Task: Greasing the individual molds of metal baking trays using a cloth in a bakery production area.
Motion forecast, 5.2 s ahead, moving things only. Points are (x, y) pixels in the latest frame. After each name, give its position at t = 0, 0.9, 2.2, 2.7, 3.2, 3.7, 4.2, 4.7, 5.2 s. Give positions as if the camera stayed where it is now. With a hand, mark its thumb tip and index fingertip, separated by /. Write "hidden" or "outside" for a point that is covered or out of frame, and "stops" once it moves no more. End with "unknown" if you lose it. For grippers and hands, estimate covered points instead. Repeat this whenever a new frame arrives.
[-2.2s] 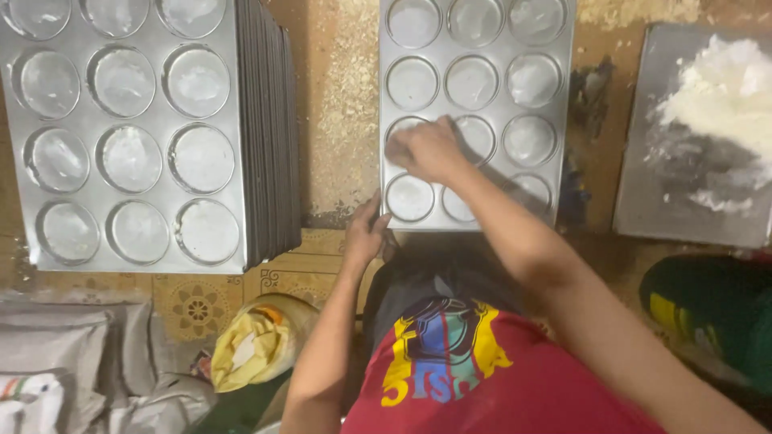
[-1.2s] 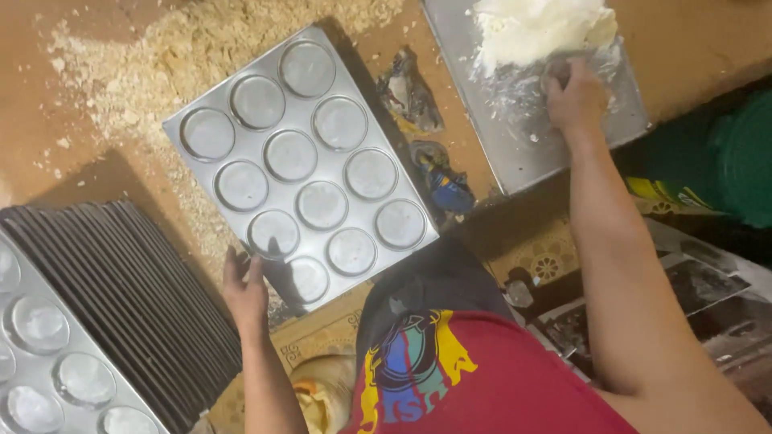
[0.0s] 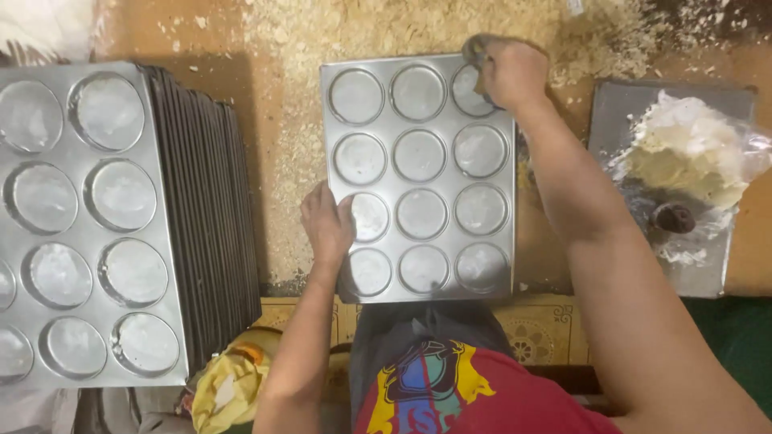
metal twelve-mold baking tray: (420, 178) (420, 179) (419, 182) (420, 181) (421, 181) (419, 180) (421, 178) (419, 185) (444, 166)
blue and yellow cloth: (482, 63) (467, 72) (452, 73) (455, 74) (449, 94) (404, 96) (407, 113) (324, 105) (486, 239)
left hand: (348, 195)/(327, 178) (343, 197)/(325, 177) (341, 200)/(322, 181) (342, 200)/(323, 182) (345, 199)/(326, 181) (339, 200)/(320, 181) (341, 197)/(323, 179) (342, 205)/(322, 192) (371, 215)/(357, 194)
right hand: (495, 57)/(479, 42) (469, 67)/(473, 82) (446, 62)/(453, 78) (457, 69)/(458, 75) (446, 100)/(450, 92) (397, 100)/(398, 95) (410, 128)/(410, 118) (328, 109)/(325, 104) (480, 234)/(483, 237)

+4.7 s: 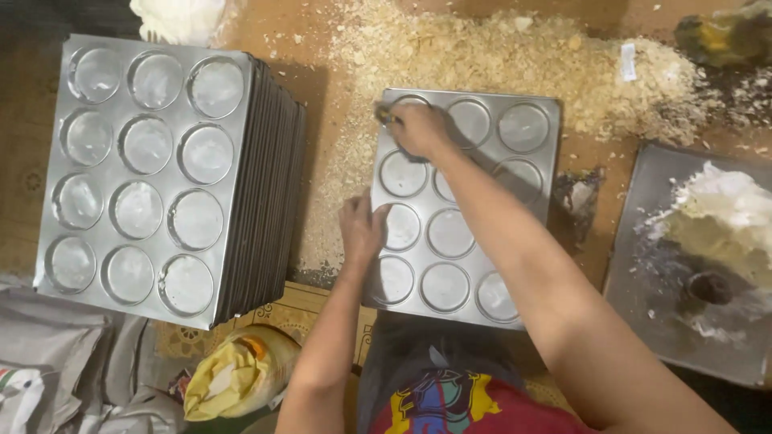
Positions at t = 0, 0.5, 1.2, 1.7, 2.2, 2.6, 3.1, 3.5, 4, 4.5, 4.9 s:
metal twelve-mold baking tray: (458, 205) (485, 192) (167, 175) (156, 169) (146, 197) stops
metal twelve-mold baking tray: hidden (454, 205) (454, 205) (454, 205) (454, 205) (456, 204) (457, 219) (458, 211) (458, 216) (458, 204) (453, 222)
blue and yellow cloth: (390, 118) (504, 271) (429, 294) (436, 296) (583, 313) (513, 280) (460, 250) (491, 278) (425, 260) (410, 274) (396, 270)
left hand: (386, 205)/(370, 192) (410, 220)/(401, 201) (46, 222)/(39, 200) (46, 211)/(56, 212) (321, 252)/(304, 225) (389, 257)/(363, 236) (382, 255)/(360, 233) (381, 259)/(360, 234) (378, 262)/(359, 234) (380, 264)/(362, 238) (374, 254)/(357, 230)
right hand: (394, 120)/(391, 116) (510, 255)/(513, 259) (434, 287)/(439, 279) (439, 296)/(448, 307) (584, 303)/(591, 291) (512, 294)/(516, 294) (457, 259)/(461, 257) (487, 274)/(489, 268) (411, 270)/(422, 264) (407, 287)/(413, 291) (400, 272)/(404, 273)

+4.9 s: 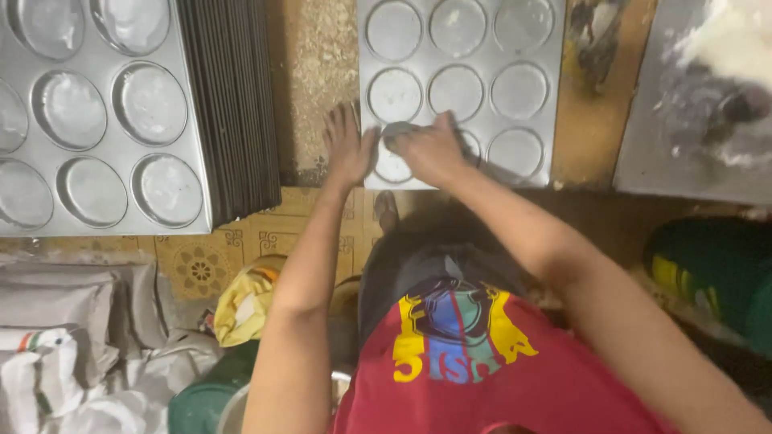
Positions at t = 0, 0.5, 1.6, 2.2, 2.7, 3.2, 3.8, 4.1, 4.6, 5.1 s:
metal twelve-mold baking tray: (457, 70) (463, 85) (456, 46) (457, 56) (459, 50) (459, 45) (458, 51) (460, 52) (456, 50) (453, 54)
blue and yellow cloth: (401, 134) (379, 164) (465, 72) (466, 77) (397, 77) (392, 90) (395, 40) (447, 25) outside outside
left hand: (374, 118)/(348, 97) (378, 102)/(351, 76) (374, 93)/(351, 74) (370, 96)/(348, 75) (383, 127)/(349, 95) (384, 123)/(349, 91) (367, 78)/(347, 55) (373, 75)/(352, 52) (377, 76)/(354, 55) (367, 71)/(350, 55)
right hand: (406, 135)/(411, 136) (369, 176)/(370, 184) (467, 89)/(461, 88) (464, 85)/(466, 88) (395, 92)/(396, 94) (409, 101)/(411, 87) (400, 42)/(396, 40) (457, 24)/(454, 22) (526, 25)/(529, 20) outside

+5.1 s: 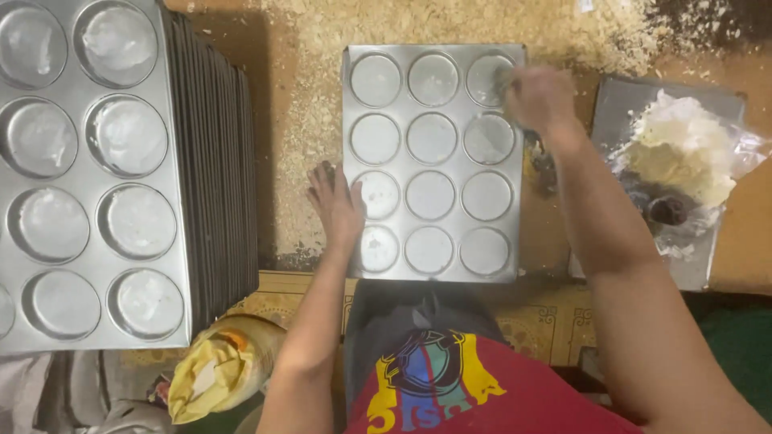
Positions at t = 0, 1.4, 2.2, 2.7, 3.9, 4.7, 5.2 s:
blue and yellow cloth: (507, 84) (415, 80) (396, 28) (385, 105) (453, 87) (380, 229) (366, 243)
left hand: (356, 182)/(340, 165) (354, 179)/(335, 160) (348, 180)/(329, 159) (357, 179)/(339, 162) (352, 178)/(334, 163) (341, 194)/(346, 191) (337, 194)/(336, 193)
right hand: (499, 88)/(502, 96) (427, 84)/(423, 83) (393, 27)/(397, 33) (397, 105)/(399, 94) (452, 77)/(450, 69) (390, 241)/(383, 241) (371, 252)/(373, 252)

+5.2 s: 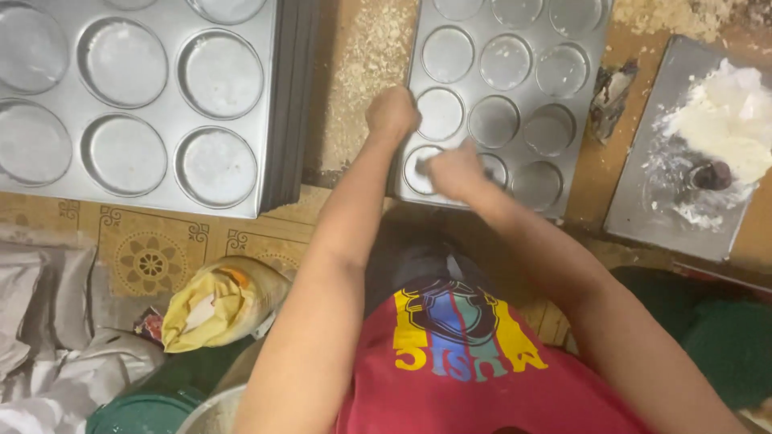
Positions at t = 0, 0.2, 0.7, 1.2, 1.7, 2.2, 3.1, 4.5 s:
metal twelve-mold baking tray: (501, 94) (498, 103) (483, 100) (485, 98) (501, 94) outside outside (163, 37)
blue and yellow cloth: (427, 166) (418, 185) (457, 124) (439, 72) (549, 127) (600, 164) (593, 175) (593, 175)
dark round greasing pad: (710, 176) (710, 176) (710, 176) (710, 176) (710, 176) (710, 176) (710, 176) (543, 179)
left hand: (407, 110)/(405, 110) (409, 115)/(406, 113) (419, 107)/(413, 104) (419, 111)/(413, 102) (435, 116)/(421, 104) outside outside (420, 158)/(406, 151)
right hand: (428, 178)/(428, 179) (430, 185)/(431, 184) (462, 128)/(458, 130) (434, 92)/(436, 83) (546, 123)/(552, 114) (602, 148)/(604, 144) (637, 164)/(644, 158) (542, 191)/(553, 173)

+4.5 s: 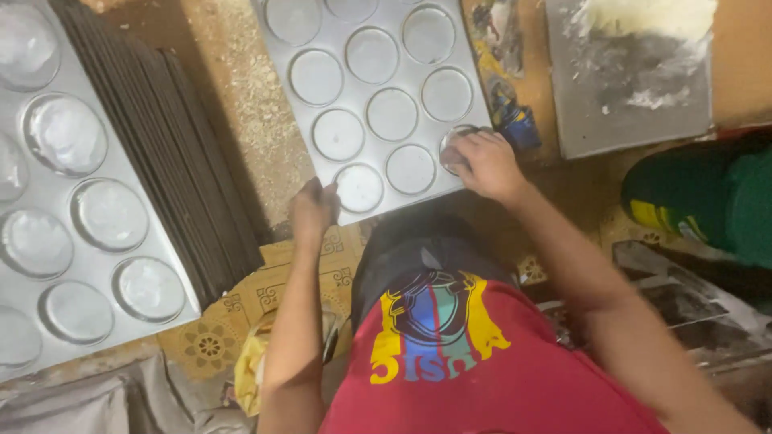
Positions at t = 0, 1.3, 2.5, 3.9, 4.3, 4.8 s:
dark round greasing pad: (457, 148) outside (383, 80) (368, 113) (348, 186) (402, 139)
left hand: (333, 187)/(322, 185) (326, 184)/(320, 184) (330, 195)/(321, 187) (330, 207)/(320, 187) (329, 208)/(322, 190) (331, 198)/(319, 191)
right hand: (452, 167)/(453, 145) outside (382, 78)/(382, 55) (357, 136)/(356, 122) (340, 214)/(333, 201) (395, 161)/(392, 149)

